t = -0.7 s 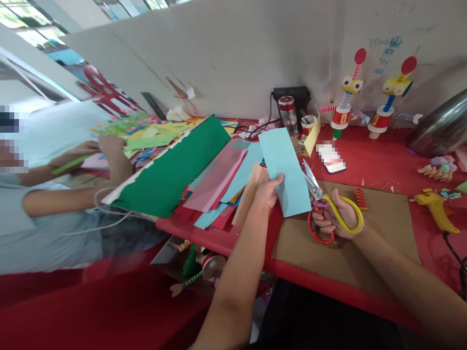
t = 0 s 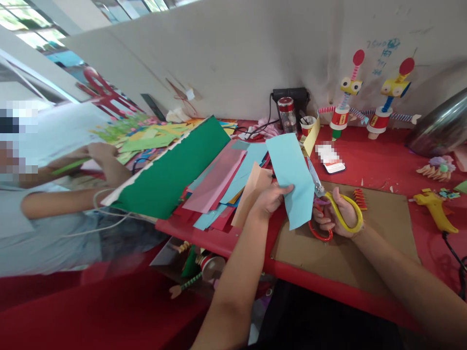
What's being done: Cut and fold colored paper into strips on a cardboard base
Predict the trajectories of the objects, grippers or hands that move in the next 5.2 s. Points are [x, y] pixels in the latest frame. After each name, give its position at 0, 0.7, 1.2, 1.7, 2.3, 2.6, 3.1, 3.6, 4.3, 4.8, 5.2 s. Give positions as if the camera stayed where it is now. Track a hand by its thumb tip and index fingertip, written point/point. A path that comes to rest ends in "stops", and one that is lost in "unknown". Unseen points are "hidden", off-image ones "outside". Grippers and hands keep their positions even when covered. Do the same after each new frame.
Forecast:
long light blue paper strip: [293, 178] [297, 184] [296, 185] [295, 186] [292, 188] [292, 190] [297, 197] [295, 197] [293, 197] [255, 165] [295, 173]
left hand: [296, 187]/[294, 178] [292, 177]/[289, 175] [292, 176]/[288, 175] [293, 181]/[285, 172] [288, 171]/[286, 172] [287, 174]/[282, 175] [293, 180]/[290, 178] [291, 170]/[288, 174] [285, 172]/[281, 174] [243, 171]/[245, 172] [281, 179]/[285, 184]
right hand: [333, 185]/[319, 208] [333, 185]/[323, 206] [333, 184]/[317, 201] [333, 183]/[314, 199] [330, 185]/[313, 202] [330, 187]/[312, 200] [334, 182]/[315, 196] [330, 183]/[312, 199] [332, 184]/[315, 198] [333, 184]/[317, 195] [322, 191]/[319, 192]

